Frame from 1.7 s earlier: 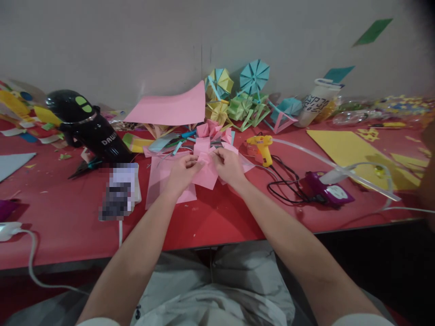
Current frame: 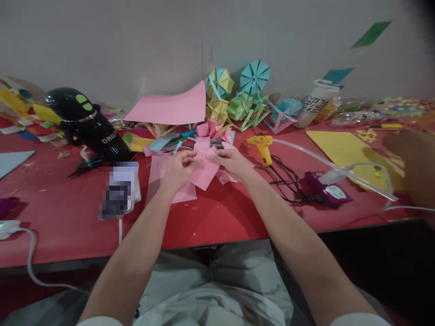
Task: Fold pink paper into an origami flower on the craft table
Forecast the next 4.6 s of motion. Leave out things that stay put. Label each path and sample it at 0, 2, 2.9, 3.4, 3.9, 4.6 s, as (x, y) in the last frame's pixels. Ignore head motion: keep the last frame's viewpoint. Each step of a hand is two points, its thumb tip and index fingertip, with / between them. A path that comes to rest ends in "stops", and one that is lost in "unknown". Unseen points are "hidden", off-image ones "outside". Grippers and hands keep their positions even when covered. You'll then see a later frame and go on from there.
folded pink origami paper: (205, 168) (204, 160) stops

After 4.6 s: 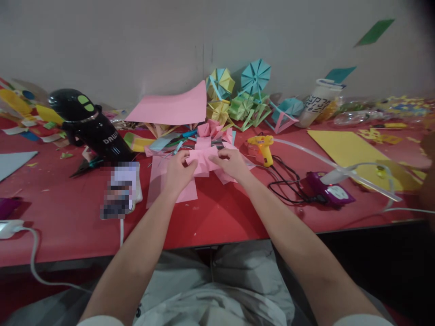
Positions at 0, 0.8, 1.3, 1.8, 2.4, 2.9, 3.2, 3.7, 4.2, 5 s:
left hand: (196, 161)/(194, 156) (196, 156)/(195, 154) (195, 162)/(196, 155) (201, 164)/(201, 159) (204, 164)/(206, 160) (194, 164)/(194, 156) (198, 164)/(199, 157) (197, 160)/(200, 153) (199, 158)/(198, 154) (200, 160)/(200, 151)
right hand: (209, 156)/(224, 163) (209, 165)/(195, 159) (205, 162)/(205, 159) (214, 162)/(209, 157) (213, 161)/(211, 161) (201, 170)/(204, 155) (202, 165)/(203, 163) (207, 165)/(204, 167) (203, 162)/(202, 163) (204, 160)/(204, 162)

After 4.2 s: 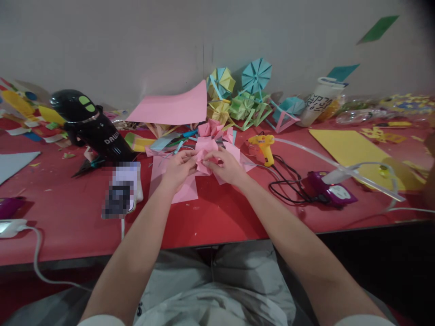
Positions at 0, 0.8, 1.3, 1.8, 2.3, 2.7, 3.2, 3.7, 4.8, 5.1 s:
right hand: (204, 162)/(203, 163) (205, 160)/(204, 162) (205, 161)/(203, 163) (207, 161)/(203, 164) (209, 159)/(204, 163) (208, 160)/(204, 163) (207, 160)/(219, 163) (208, 156)/(211, 148) (208, 156)/(215, 156) (204, 159)/(213, 159)

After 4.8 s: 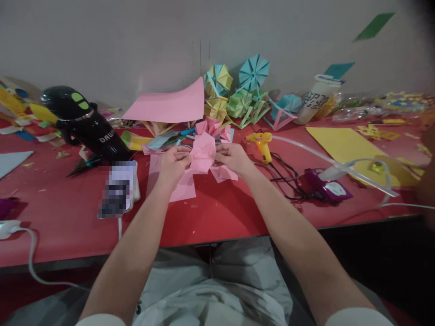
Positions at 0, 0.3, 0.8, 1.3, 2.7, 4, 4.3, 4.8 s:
left hand: (194, 156)/(189, 151) (201, 156)/(194, 148) (195, 152)/(193, 150) (201, 157)/(197, 150) (207, 164)/(201, 166) (200, 163)/(199, 152) stops
right hand: (205, 154)/(212, 154) (202, 157)/(210, 157) (204, 154)/(211, 155) (202, 158)/(206, 157) (210, 146)/(212, 147) (204, 159)/(205, 161) stops

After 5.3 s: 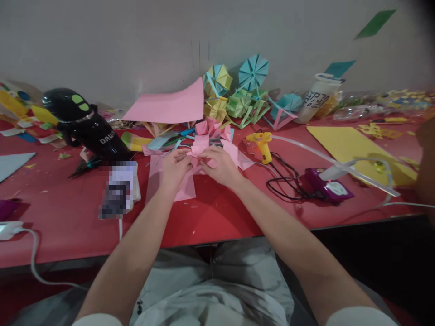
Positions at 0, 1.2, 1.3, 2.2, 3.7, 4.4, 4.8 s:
left hand: (195, 158)/(191, 151) (203, 162)/(198, 153) (204, 163)/(200, 155) (196, 153)/(195, 154) (192, 153)/(191, 153) (203, 164)/(202, 165) (202, 162)/(199, 160)
right hand: (202, 163)/(197, 161) (206, 157)/(204, 151) unknown

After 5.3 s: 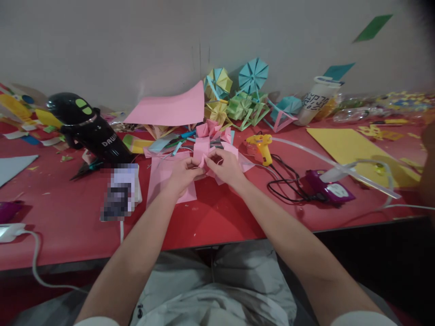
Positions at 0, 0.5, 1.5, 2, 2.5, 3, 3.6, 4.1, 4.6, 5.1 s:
folded pink origami paper: (203, 161) (202, 164) (195, 155) (198, 152) (202, 153) (201, 153) (201, 153) (201, 153) (203, 156) (203, 160)
left hand: (207, 171)/(202, 166) (206, 165)/(204, 163) (188, 154)/(187, 155) (190, 153)/(187, 154) (195, 154)/(190, 157) (195, 155)/(190, 157) (195, 154)/(190, 155) (193, 155)/(190, 154) (194, 160)/(193, 154) (195, 161)/(193, 155)
right hand: (206, 158)/(207, 163) (204, 161)/(204, 164) (195, 173)/(188, 153) (205, 152)/(204, 142) (201, 158)/(213, 165) (206, 152)/(212, 160) (206, 152)/(211, 161) (204, 156)/(214, 165) (214, 143)/(211, 152) (209, 156)/(209, 153)

